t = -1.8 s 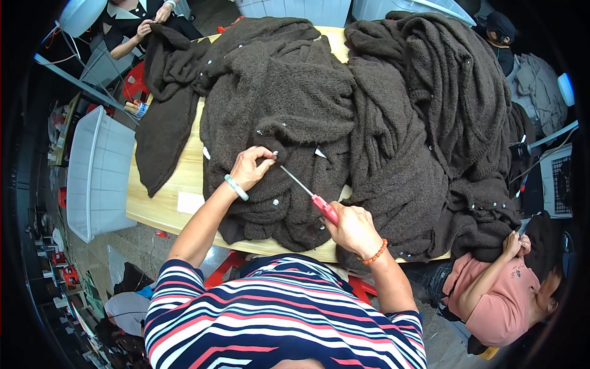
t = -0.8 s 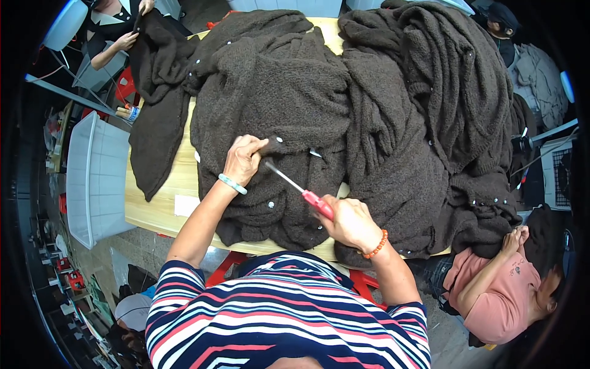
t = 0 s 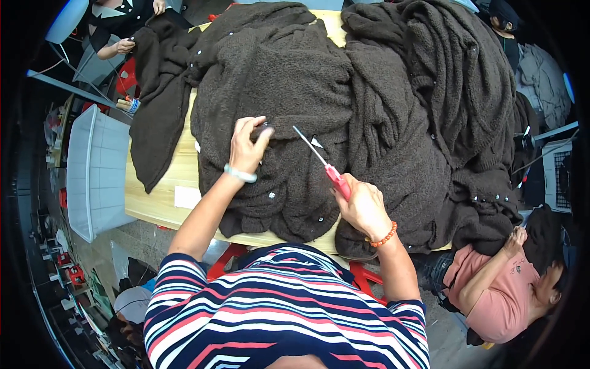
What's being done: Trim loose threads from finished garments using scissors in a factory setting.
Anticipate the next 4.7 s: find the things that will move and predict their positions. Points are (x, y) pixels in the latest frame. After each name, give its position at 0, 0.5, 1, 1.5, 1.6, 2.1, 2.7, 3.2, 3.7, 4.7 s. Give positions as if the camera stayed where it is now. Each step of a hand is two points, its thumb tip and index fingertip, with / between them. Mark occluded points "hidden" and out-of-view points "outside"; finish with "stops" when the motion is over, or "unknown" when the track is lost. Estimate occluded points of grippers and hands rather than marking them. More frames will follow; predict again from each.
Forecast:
red air blow gun with metal nozzle: (337, 181) (315, 214) (336, 200) (341, 202) (359, 197) (365, 186) (404, 189) (263, 125) (418, 137) (408, 119)
dark brown cardigan with red thread: (277, 101) (277, 115) (279, 111) (278, 112) (276, 124) (274, 117) (289, 116) (285, 106) (336, 108) (369, 123)
left hand: (271, 134)/(263, 119) (263, 171)/(263, 167) (282, 161)/(290, 142) (282, 167)/(282, 161) (283, 192)/(278, 175) (169, 125)/(172, 124) (338, 224)/(336, 221) (276, 174)/(268, 163) (296, 198)/(299, 187) (353, 181)/(357, 172)
right hand: (334, 190)/(342, 185) (323, 222)/(328, 216) (339, 211)/(343, 206) (341, 212)/(345, 208) (354, 203)/(359, 200) (362, 195)/(362, 187) (399, 199)/(400, 191) (273, 142)/(271, 136) (408, 144)/(413, 127) (399, 129)/(402, 129)

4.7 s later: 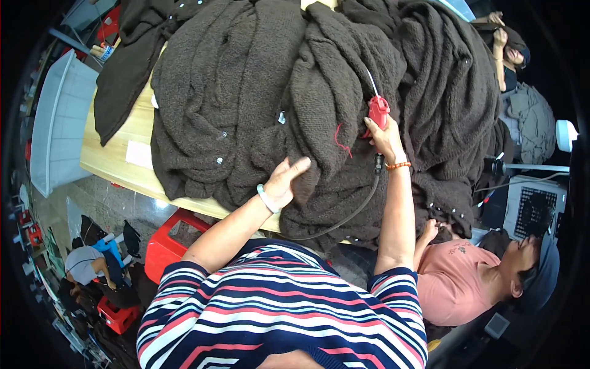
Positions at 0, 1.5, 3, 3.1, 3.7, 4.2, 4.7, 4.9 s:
red air blow gun with metal nozzle: (378, 112) (373, 208) (389, 174) (389, 165) (336, 71) (447, 163) (457, 143) (455, 62)
dark brown cardigan with red thread: (336, 106) (329, 121) (348, 108) (347, 111) (353, 177) stops
dark brown buttoned cardigan: (230, 101) (230, 101) (252, 116) (252, 117) (272, 119) (329, 130) (351, 109) (345, 91)
left hand: (306, 160)/(312, 152) (291, 143)/(302, 129) (345, 195)/(342, 190) (345, 201)/(343, 197) (324, 207)/(325, 199) (284, 179)/(297, 146) (320, 197)/(340, 159) (313, 169)/(324, 155)
right hand: (366, 119)/(369, 119) (365, 215)/(363, 191) (373, 177)/(381, 158) (372, 170)/(385, 149) (334, 88)/(345, 86) (432, 161)/(431, 164) (440, 139)/(438, 142) (439, 33)/(424, 33)

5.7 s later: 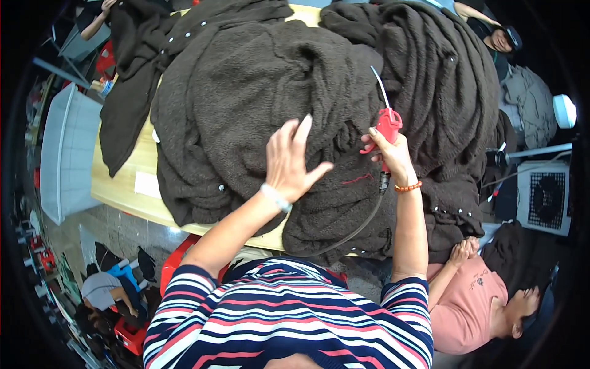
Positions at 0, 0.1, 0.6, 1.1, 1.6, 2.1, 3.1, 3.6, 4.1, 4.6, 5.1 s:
red air blow gun with metal nozzle: (387, 126) (392, 134) (392, 153) (346, 167) (291, 202) (285, 201) (296, 182) (285, 162) (270, 154) (290, 154) (254, 151)
dark brown buttoned cardigan: (281, 97) (293, 92) (264, 113) (265, 117) (268, 116) (266, 116) (269, 105) (272, 103) (273, 102) (285, 100) (284, 103)
left hand: (324, 160)/(302, 117) (324, 117)/(311, 93) (197, 152)/(184, 145) (216, 133)/(216, 126) (216, 139)/(213, 135) (217, 144)/(215, 138) (243, 101)/(234, 87) (240, 102)/(240, 99) (226, 108)/(227, 103) (240, 72)/(233, 59) (223, 84)/(227, 82)
right hand: (372, 128)/(368, 136) (377, 135)/(373, 141) (378, 157)/(375, 160) (334, 176)/(337, 169) (292, 214)/(299, 202) (286, 213)/(295, 202) (293, 189)/(299, 184) (285, 172)/(293, 170) (269, 167)/(279, 161) (283, 164)/(294, 160) (256, 173)/(265, 170)

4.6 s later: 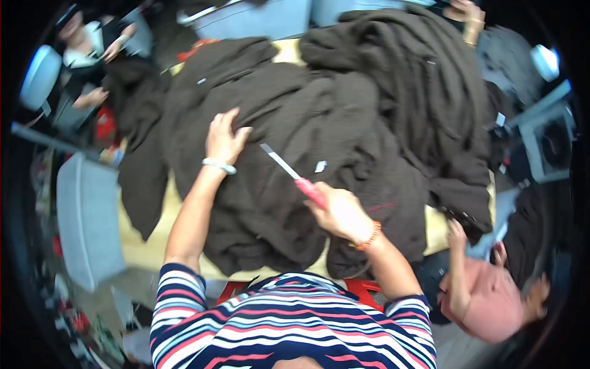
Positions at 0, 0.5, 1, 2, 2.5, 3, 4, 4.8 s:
red air blow gun with metal nozzle: (311, 192) (278, 197) (316, 222) (372, 230) (348, 219) (324, 212) (281, 218) (309, 241)
dark brown buttoned cardigan: (290, 143) (294, 145) (267, 167) (198, 204) (146, 207) (116, 209) (143, 236) (143, 236)
dark brown buttoned cardigan: hidden hidden hidden (232, 172) (232, 172) (232, 172) (242, 180) (239, 184)
left hand: (244, 128)/(234, 118) (230, 142)/(233, 138) (246, 170)/(233, 153) (49, 240)/(42, 225) unknown
right hand: (307, 202)/(315, 196) (286, 216)/(292, 211) (316, 234)/(320, 225) (372, 237)/(372, 231) (347, 225)/(350, 222) (323, 216)/(322, 210) (291, 228)/(295, 222) (314, 247)/(318, 242)

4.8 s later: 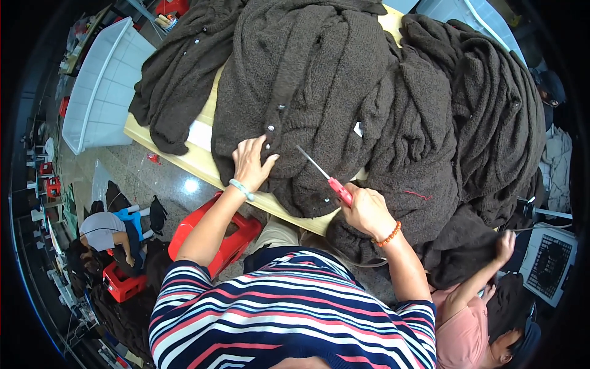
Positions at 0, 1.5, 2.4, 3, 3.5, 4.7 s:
red air blow gun with metal nozzle: (339, 191) (360, 220) (341, 177) (367, 185) (359, 178) (379, 134)
dark brown buttoned cardigan: (300, 97) (305, 102) (308, 98) (276, 89) (297, 80) (313, 77)
left hand: (275, 152)/(265, 133) (305, 159)/(303, 146) (299, 106)/(296, 102) (184, 99)/(185, 88) (265, 126)/(271, 103) (320, 107)/(316, 72)
right hand: (342, 200)/(348, 197) (363, 227)/(369, 225) (347, 191)/(351, 187) (362, 190)/(369, 191) (354, 184)/(360, 180) (366, 138)/(369, 124)

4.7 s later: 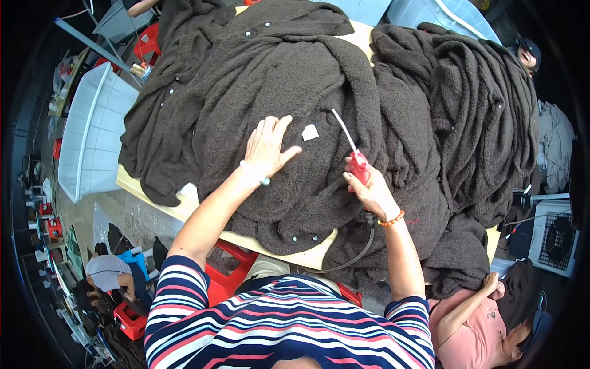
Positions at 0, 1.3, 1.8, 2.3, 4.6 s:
red air blow gun with metal nozzle: (359, 167) (317, 193) (317, 219) (322, 236) (318, 216)
dark brown buttoned cardigan: (286, 120) (281, 131) (283, 134) (283, 137) (287, 138)
left hand: (296, 150)/(287, 116) (272, 149)/(270, 144) (273, 166)/(273, 162) (269, 177)/(269, 171) (191, 169)/(189, 168)
right hand: (346, 174)/(348, 158) (313, 203)/(322, 194) (315, 229)/(324, 220) (320, 248)/(324, 238) (311, 225)/(315, 218)

